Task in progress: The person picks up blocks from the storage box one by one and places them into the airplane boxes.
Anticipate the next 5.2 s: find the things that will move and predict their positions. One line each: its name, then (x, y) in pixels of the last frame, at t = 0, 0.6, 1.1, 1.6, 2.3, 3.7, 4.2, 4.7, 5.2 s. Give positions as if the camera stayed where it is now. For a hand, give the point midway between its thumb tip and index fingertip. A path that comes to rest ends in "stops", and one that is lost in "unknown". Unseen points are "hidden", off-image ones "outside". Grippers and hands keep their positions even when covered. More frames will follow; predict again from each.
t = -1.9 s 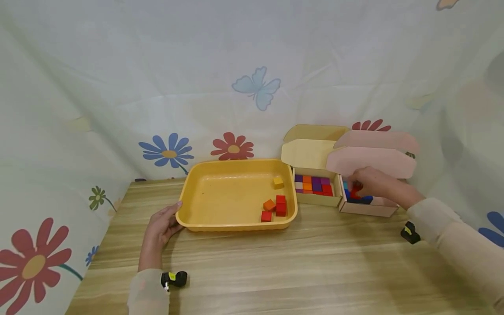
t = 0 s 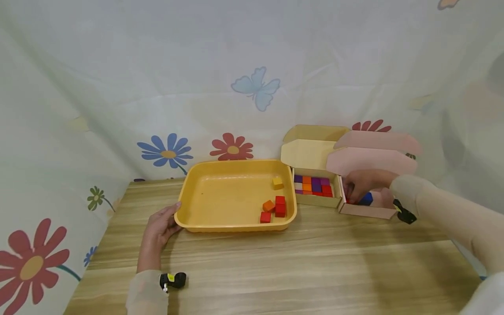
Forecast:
red block: (280, 200) (280, 200) (280, 200) (280, 200) (281, 203) (292, 182) (309, 174) (331, 181) (355, 188)
right hand: (340, 199) (341, 198) (305, 180) (269, 194) (271, 202) (287, 182) (302, 180) unknown

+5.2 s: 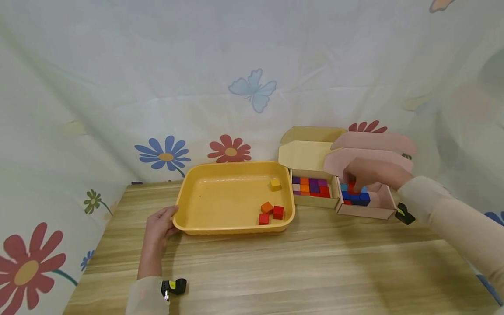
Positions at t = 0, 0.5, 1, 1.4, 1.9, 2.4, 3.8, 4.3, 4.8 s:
red block: (352, 188) (361, 198) (356, 199) stops
red block: (264, 219) (264, 219) (264, 219) (264, 219) (264, 219) (264, 219) (264, 220) (264, 215) (286, 196)
right hand: (347, 187) (352, 198) (348, 198) (347, 200) (346, 200) (333, 181) (258, 218) (259, 213) (280, 195)

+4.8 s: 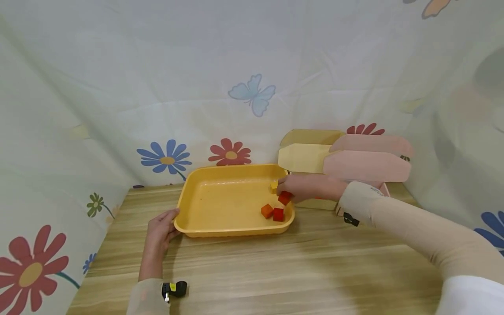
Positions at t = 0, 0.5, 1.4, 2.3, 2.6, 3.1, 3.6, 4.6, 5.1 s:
red block: (285, 198) (312, 188) (365, 195) (363, 203) stops
right hand: (279, 197) (306, 190) (356, 196) (355, 203) (356, 202) (353, 200) (299, 177) (266, 184) (266, 184)

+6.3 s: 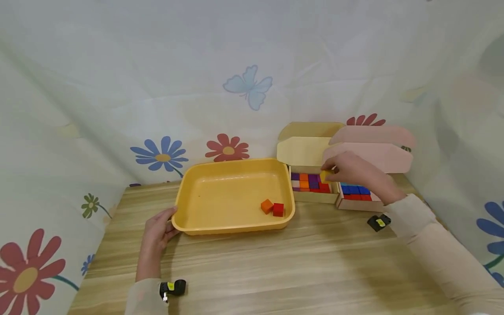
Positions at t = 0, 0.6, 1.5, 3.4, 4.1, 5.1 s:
yellow block: (324, 176) (363, 176) (369, 181) hidden hidden (372, 185)
right hand: (317, 176) (353, 174) (359, 179) unknown

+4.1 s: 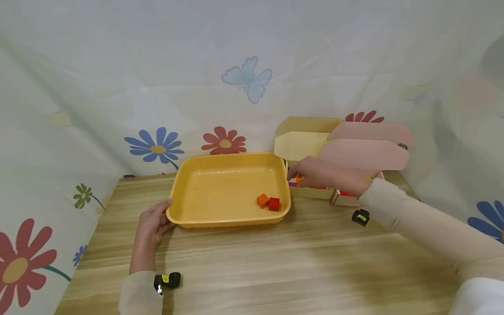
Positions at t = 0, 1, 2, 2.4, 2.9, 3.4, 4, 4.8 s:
orange block: (262, 200) (261, 202) (259, 186) (273, 180) (312, 177) (346, 178) (371, 186) (372, 188)

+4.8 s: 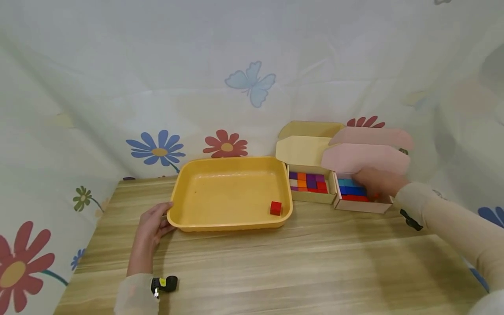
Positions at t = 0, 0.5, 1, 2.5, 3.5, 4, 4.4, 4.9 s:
red block: (276, 208) (276, 208) (276, 208) (277, 206) (271, 186) (292, 183) (320, 177) (347, 182)

